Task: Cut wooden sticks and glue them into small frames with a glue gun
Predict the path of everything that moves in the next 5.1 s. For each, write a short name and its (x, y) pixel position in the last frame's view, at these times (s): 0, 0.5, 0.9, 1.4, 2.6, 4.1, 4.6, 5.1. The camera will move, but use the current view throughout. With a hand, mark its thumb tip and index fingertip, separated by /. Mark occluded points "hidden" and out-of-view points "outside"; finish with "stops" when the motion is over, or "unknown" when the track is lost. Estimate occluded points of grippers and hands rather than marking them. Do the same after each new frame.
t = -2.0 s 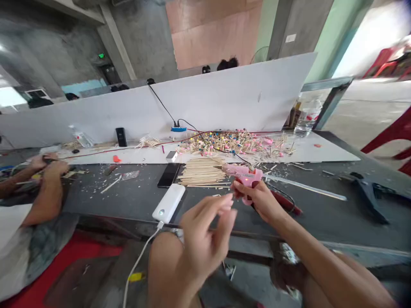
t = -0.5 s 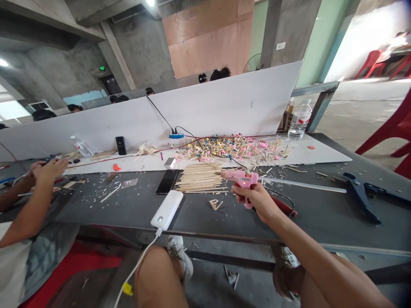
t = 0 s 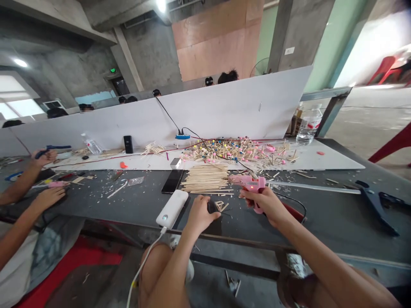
pink hot glue gun: (251, 183) (252, 186) (249, 188) (249, 189) (251, 188) (250, 188) (253, 188) (296, 171)
small wooden stick frame: (220, 206) (220, 203) (216, 195) (215, 193) (216, 193) stops
left hand: (218, 212)/(212, 199) (221, 208)/(218, 206) (222, 198)/(220, 196) (221, 195)/(219, 194) (222, 196)/(220, 195) (223, 197)/(221, 195) (224, 196)/(221, 193) (226, 195)/(222, 186)
right hand: (239, 190)/(242, 194) (241, 190)/(244, 197) (238, 192)/(242, 192) (243, 194)/(245, 196) (245, 194)/(253, 198) (248, 195)/(259, 198) (248, 194)/(256, 199) (280, 176)/(286, 173)

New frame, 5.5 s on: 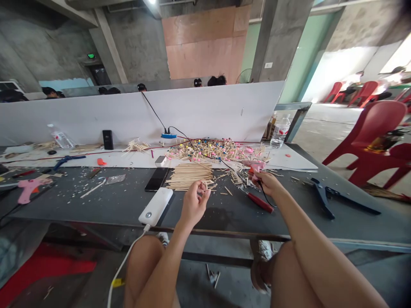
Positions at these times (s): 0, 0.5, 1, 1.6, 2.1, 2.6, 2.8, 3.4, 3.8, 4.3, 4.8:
pink hot glue gun: (256, 168) (246, 167) stops
small wooden stick frame: (203, 187) (201, 187) (197, 185) (194, 184) (197, 186) stops
short wooden stick: (228, 191) (228, 191) (225, 190) (201, 181) (198, 184) stops
left hand: (210, 190)/(207, 184) (207, 188)/(205, 183) (203, 188)/(198, 179) (197, 187)/(193, 176) (198, 189)/(193, 177) (200, 189)/(195, 177) (201, 189)/(196, 178) (201, 190)/(198, 178) (200, 190)/(198, 178) (196, 189)/(197, 182) (194, 184)/(198, 181)
right hand: (250, 173)/(253, 172) (246, 177)/(243, 173) (230, 191)/(229, 192) (212, 189)/(213, 192) (205, 192)/(205, 195) stops

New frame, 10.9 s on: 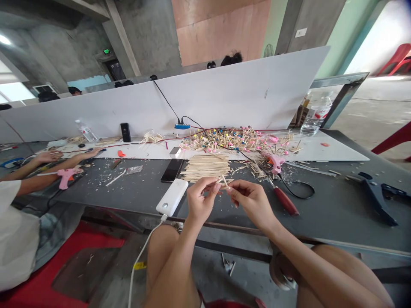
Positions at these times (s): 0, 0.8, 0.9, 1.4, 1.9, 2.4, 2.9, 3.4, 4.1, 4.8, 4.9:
left hand: (219, 186)/(219, 181) (216, 188)/(219, 182) (215, 187)/(219, 182) (222, 188)/(220, 183) (222, 188)/(221, 185) (223, 190)/(219, 185) (224, 192)/(211, 180) (223, 192)/(212, 181) (223, 192)/(212, 179) stops

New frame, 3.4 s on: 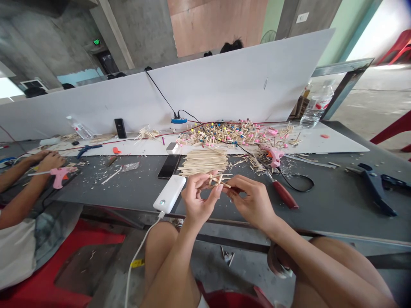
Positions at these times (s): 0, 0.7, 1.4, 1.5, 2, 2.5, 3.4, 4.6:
left hand: (221, 188)/(209, 177) (221, 189)/(208, 175) (213, 185)/(208, 176) (208, 183)/(206, 176) (194, 173)/(199, 182) (198, 171)/(201, 182) (213, 176)/(215, 175) (215, 179)/(219, 178)
right hand: (226, 187)/(226, 195) (226, 186)/(226, 193) (222, 188)/(224, 195) (220, 189)/(223, 193) (221, 189)/(223, 191) (224, 186)/(225, 188) (230, 183)/(231, 186) (224, 189)/(225, 192)

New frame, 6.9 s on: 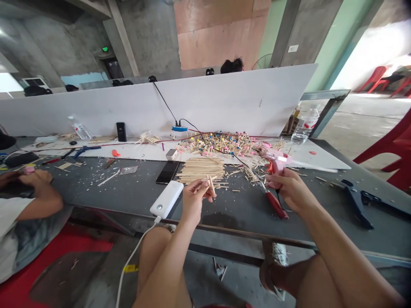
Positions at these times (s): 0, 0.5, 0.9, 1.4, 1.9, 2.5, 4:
pink hot glue gun: (277, 163) (261, 172) (256, 174) (255, 174) (256, 173) (259, 173) (259, 175)
small wooden stick frame: (210, 186) (214, 187) (217, 190) (217, 189) (217, 189) (217, 190) (212, 186)
left hand: (210, 181)/(213, 184) (216, 182)/(218, 186) (219, 184)/(221, 188) (219, 184)/(221, 188) (219, 185)/(220, 189) (219, 184)/(220, 187) (217, 183)/(216, 184)
right hand: (265, 176)/(271, 174) (255, 183)/(268, 189) (254, 184)/(263, 188) (253, 184)/(263, 188) (253, 184)/(261, 187) (256, 184)/(263, 188) (260, 179)/(263, 185)

